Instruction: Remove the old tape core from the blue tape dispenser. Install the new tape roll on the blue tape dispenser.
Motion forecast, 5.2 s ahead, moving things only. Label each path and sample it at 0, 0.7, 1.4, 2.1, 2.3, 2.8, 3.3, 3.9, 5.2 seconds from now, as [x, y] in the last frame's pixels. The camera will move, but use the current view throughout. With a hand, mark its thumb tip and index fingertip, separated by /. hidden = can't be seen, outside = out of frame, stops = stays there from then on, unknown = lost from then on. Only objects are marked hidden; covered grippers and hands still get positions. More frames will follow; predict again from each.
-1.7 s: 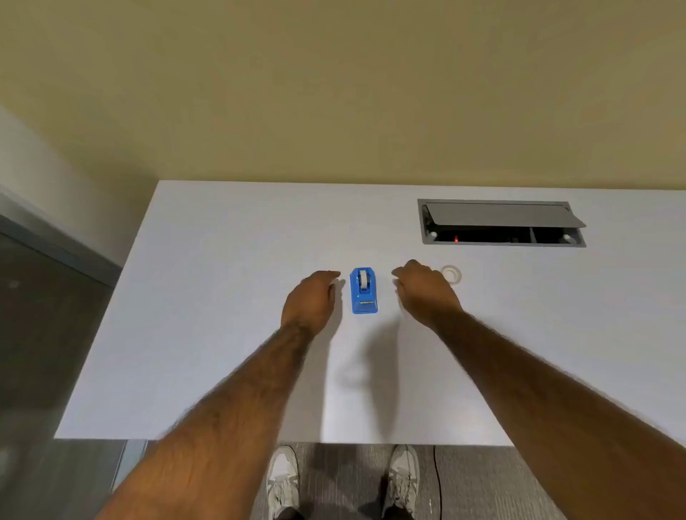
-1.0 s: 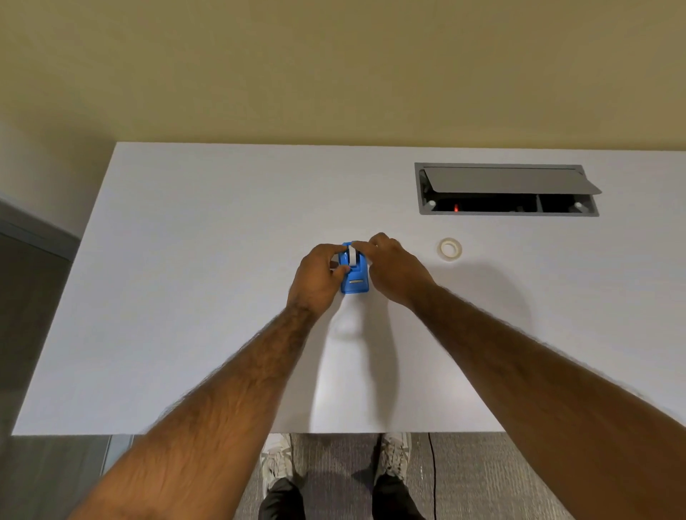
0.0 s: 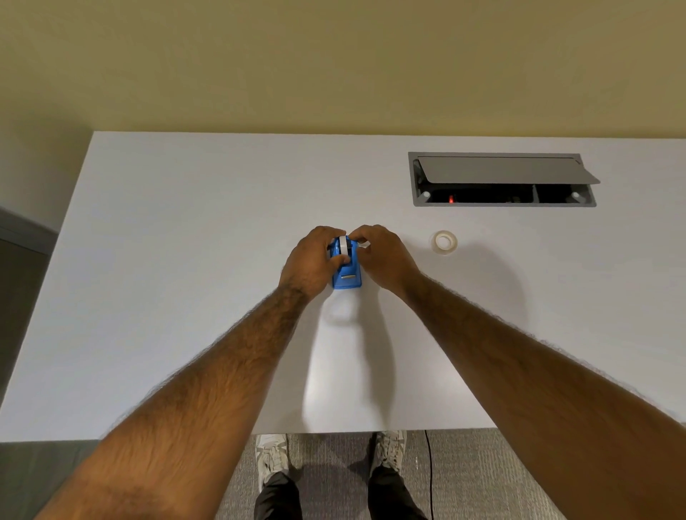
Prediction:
empty white tape core: [343, 246] [345, 246] [345, 225] [344, 219] [344, 212] [347, 193] stops
black dispenser roller: hidden [340, 248] [345, 234] [352, 217] [353, 212] [370, 236] [364, 234] [341, 236] [331, 231]
clear tape roll: [445, 241] [445, 241] [445, 241] [445, 241] [445, 241] [445, 241] [445, 241] [445, 241] [414, 241]
left hand: [347, 257]/[341, 236] [346, 259]/[343, 236] [343, 239]/[345, 210] [339, 217]/[341, 217] [335, 209]/[339, 209] [336, 190]/[340, 193] [323, 202]/[328, 203] [336, 223]/[342, 238] [328, 238]/[329, 228]
right hand: [362, 245]/[352, 240] [370, 245]/[359, 244] [354, 225]/[352, 225] [342, 219]/[356, 218] [353, 216]/[361, 213] [373, 241]/[377, 236] [368, 239]/[371, 232] [345, 239]/[348, 229] [405, 251]/[404, 230]

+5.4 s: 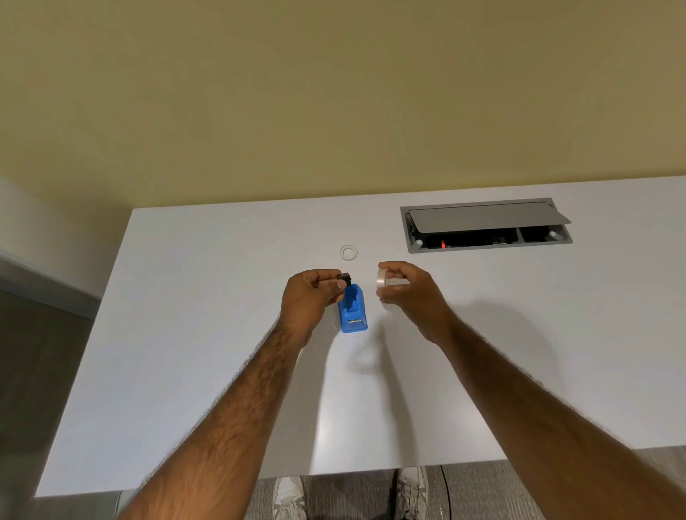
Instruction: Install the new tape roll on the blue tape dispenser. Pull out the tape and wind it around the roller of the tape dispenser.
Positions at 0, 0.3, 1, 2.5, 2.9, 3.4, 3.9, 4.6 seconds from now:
black dispenser roller: [345, 279] [352, 273] hidden [349, 294] stops
clear tape roll: [382, 278] [361, 270] [352, 277] [353, 294] stops
left hand: [341, 285]/[343, 275] [346, 276]/[348, 268] [345, 285]/[348, 275] [340, 314]/[333, 300] [341, 311]/[337, 300] [337, 315]/[336, 300] [310, 313]/[311, 299] [350, 315]/[345, 289]
right hand: [380, 289]/[379, 267] [362, 279]/[361, 259] [350, 288]/[351, 266] [356, 304]/[351, 283] [353, 303]/[349, 283] [356, 310]/[355, 281] [378, 304]/[372, 293] [365, 291]/[355, 294]

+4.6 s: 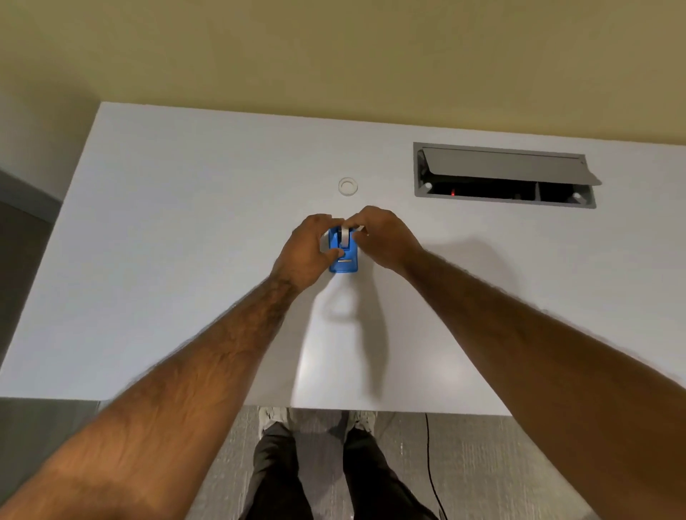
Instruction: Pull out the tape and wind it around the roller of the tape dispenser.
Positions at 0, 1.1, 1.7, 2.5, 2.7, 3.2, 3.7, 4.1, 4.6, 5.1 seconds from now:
left hand: [341, 255]/[338, 225] [349, 245]/[342, 224] [347, 248]/[342, 224] [348, 244]/[343, 225] [351, 244]/[343, 225] [349, 237]/[343, 224] [346, 244]/[342, 225] [346, 239]/[341, 224] [345, 244]/[342, 224] [345, 238]/[340, 224]
right hand: [360, 230]/[349, 232] [354, 221]/[352, 226] [354, 216]/[349, 224] [351, 217]/[350, 224] [351, 220]/[350, 225] [345, 231]/[348, 233] [355, 215]/[353, 221] [348, 230]/[349, 228] [353, 215]/[351, 222] [349, 229]/[350, 230]

